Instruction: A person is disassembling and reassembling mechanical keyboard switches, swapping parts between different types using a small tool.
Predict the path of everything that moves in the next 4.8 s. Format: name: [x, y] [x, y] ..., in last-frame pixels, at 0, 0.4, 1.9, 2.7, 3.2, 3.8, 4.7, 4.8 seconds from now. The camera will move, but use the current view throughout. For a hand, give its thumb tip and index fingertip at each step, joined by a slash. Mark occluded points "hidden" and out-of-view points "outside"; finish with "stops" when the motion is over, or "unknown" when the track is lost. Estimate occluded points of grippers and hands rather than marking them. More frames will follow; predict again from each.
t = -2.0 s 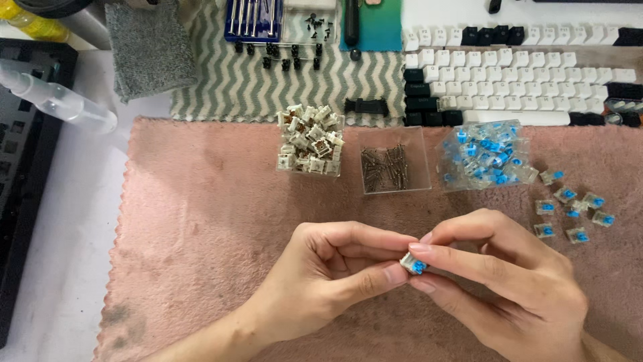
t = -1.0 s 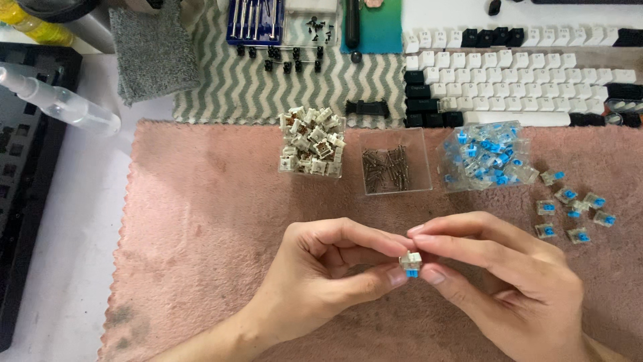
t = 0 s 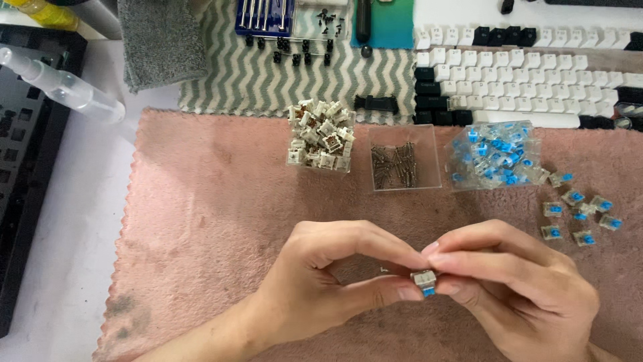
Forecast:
keyboard switch with blue stem: [425, 282] [423, 281] [417, 268] [421, 267] [424, 281] [423, 284] [492, 304] [545, 289]
left hand: [419, 296]/[422, 267] [412, 298]/[428, 269] [414, 290]/[412, 261] [410, 283]/[428, 265] [415, 287]/[426, 268] [396, 281]/[424, 265] [394, 295]/[407, 251] [383, 283]/[391, 248]
right hand: [441, 280]/[436, 261] [438, 283]/[456, 266] [429, 274]/[437, 264] [425, 282]/[426, 254] [429, 287]/[430, 267] [430, 285]/[438, 271] [481, 314]/[487, 294] [539, 307]/[541, 279]

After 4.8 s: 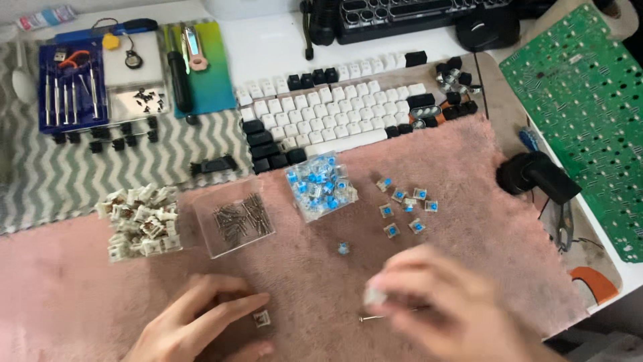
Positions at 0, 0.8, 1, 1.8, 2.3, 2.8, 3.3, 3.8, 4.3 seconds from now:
keyboard switch with blue stem: [375, 296] [446, 226] [446, 220] [437, 226] stops
white switch bottom housing: [262, 319] [257, 316] [261, 319] [250, 306] [254, 310] [260, 315] [265, 318] [266, 310] [268, 309]
left hand: [267, 339]/[268, 299] [254, 325]/[261, 308] [260, 330]/[266, 313] [248, 319]/[252, 299] [252, 329]/[260, 300] [254, 331]/[271, 305] [259, 334]/[275, 309] [256, 327]/[278, 297] [259, 326]/[276, 299]
right hand: [382, 310]/[374, 286] [448, 235]/[448, 221] [448, 232]/[449, 213] [311, 274]/[318, 268] [289, 316]/[266, 308] [285, 321]/[268, 315] [286, 327]/[267, 320] [283, 326]/[266, 315] [330, 260]/[319, 251]

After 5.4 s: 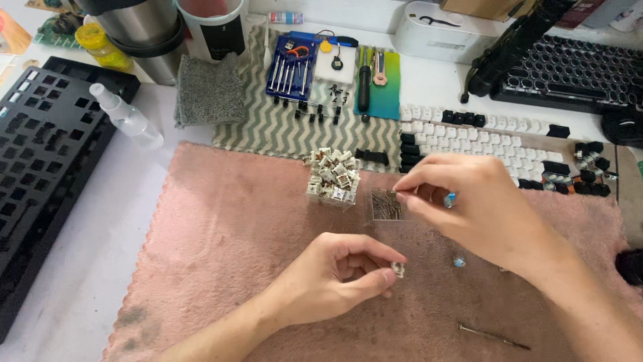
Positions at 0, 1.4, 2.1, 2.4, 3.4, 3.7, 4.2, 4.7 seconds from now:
clear switch top housing with blue stem: [459, 261] hidden hidden [456, 260] [452, 282] [452, 282] [444, 279] [436, 276]
small metal spring: [395, 193] [396, 259] [394, 259] hidden hidden hidden hidden hidden
left hand: [395, 275]/[406, 267] [390, 265]/[403, 258] [388, 264]/[402, 255] [388, 265]/[401, 258] [388, 269]/[401, 258] stops
right hand: [404, 200]/[396, 196] [415, 271]/[402, 265] [405, 271]/[388, 243] [469, 272]/[453, 250] [462, 297]/[455, 277] [462, 294]/[453, 268] [457, 285]/[434, 267] [447, 286]/[425, 262]

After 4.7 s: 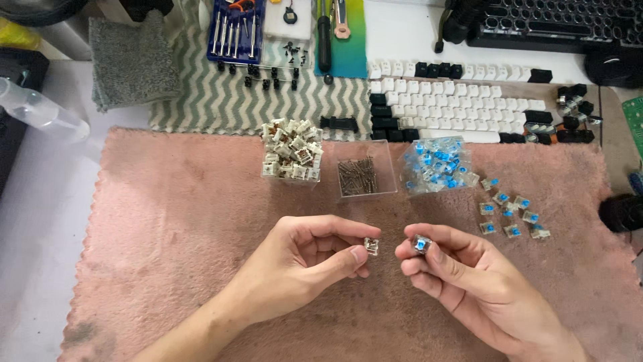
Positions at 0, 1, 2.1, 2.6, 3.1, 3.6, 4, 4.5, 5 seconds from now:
white switch bottom housing: [371, 246] [373, 257] [380, 262] [381, 273] [379, 268] [376, 254] [377, 262] [379, 263] [379, 268]
clear switch top housing with blue stem: [420, 244] [398, 253] [387, 261] [389, 272] [388, 263] [387, 254] [388, 262] stops
left hand: [365, 253]/[381, 237] [372, 266]/[388, 255] [373, 277]/[384, 248] [377, 283]/[386, 254] [375, 275]/[385, 250] [376, 270]/[371, 231] [374, 268]/[370, 249] [372, 272]/[369, 234] [374, 275]/[372, 239]
right hand: [431, 256]/[406, 232] [406, 266]/[395, 244] [389, 270]/[390, 259] [391, 281]/[394, 268] [394, 282]/[389, 269] [394, 276]/[392, 261] [396, 281]/[416, 279] [398, 286]/[413, 273] [392, 286]/[418, 274]

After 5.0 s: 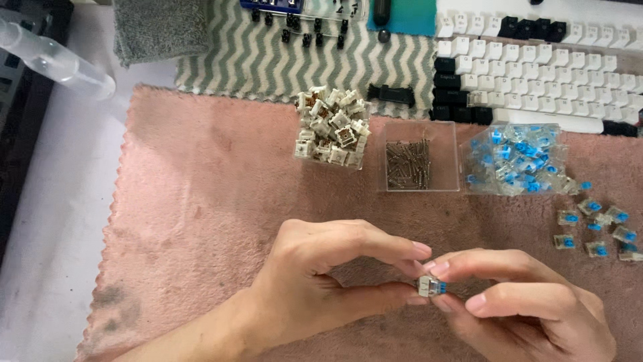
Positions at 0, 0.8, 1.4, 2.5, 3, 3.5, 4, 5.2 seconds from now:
white switch bottom housing: [425, 287] [418, 288] [426, 290] [423, 287] [422, 292] [417, 298] [426, 279] [430, 286]
clear switch top housing with blue stem: [438, 287] [430, 289] [439, 291] [436, 288] [434, 293] [427, 298] [437, 280] [433, 274]
left hand: [419, 297]/[423, 254] [411, 294]/[423, 252] [419, 300]/[427, 255] [416, 301]/[424, 252] [418, 310]/[419, 278] [409, 306]/[420, 261] [412, 289]/[425, 248] [427, 307]/[429, 278]
right hand: [437, 304]/[476, 302] [434, 306]/[473, 307] [437, 312]/[481, 311] [439, 307]/[461, 299] [435, 309]/[466, 298] [433, 321]/[452, 300] [432, 298]/[465, 280] [441, 307]/[442, 271]

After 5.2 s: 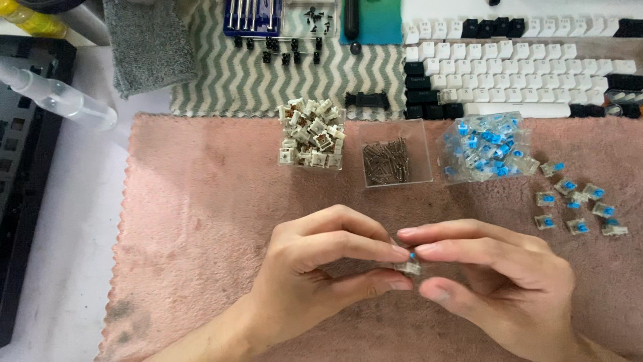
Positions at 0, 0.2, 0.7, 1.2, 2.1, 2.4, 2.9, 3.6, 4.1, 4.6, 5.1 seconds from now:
white switch bottom housing: [409, 268] [406, 271] [414, 276] [411, 276] [411, 265] [410, 250] [409, 258] [416, 281] [419, 271] [396, 264] [388, 259]
clear switch top housing with blue stem: [411, 257] [407, 262] hidden hidden hidden hidden hidden [416, 270] [418, 259] [403, 264] [395, 258]
left hand: [405, 287]/[403, 259] [405, 285]/[408, 254] [409, 292]/[406, 267] [406, 288]/[408, 268] [413, 283]/[409, 269] [419, 276]/[417, 257] [413, 275]/[413, 256] [402, 290]/[411, 282] [414, 292]/[409, 262] [403, 282]/[360, 224] [394, 274]/[344, 221]
right hand: [423, 288]/[421, 254] [423, 280]/[417, 266] [425, 289]/[421, 270] [420, 287]/[418, 273] [417, 274]/[418, 263] [416, 260]/[418, 238] [421, 270]/[416, 254] [427, 286]/[427, 271] [427, 279]/[432, 263] [437, 288]/[435, 264] [421, 272]/[405, 255]

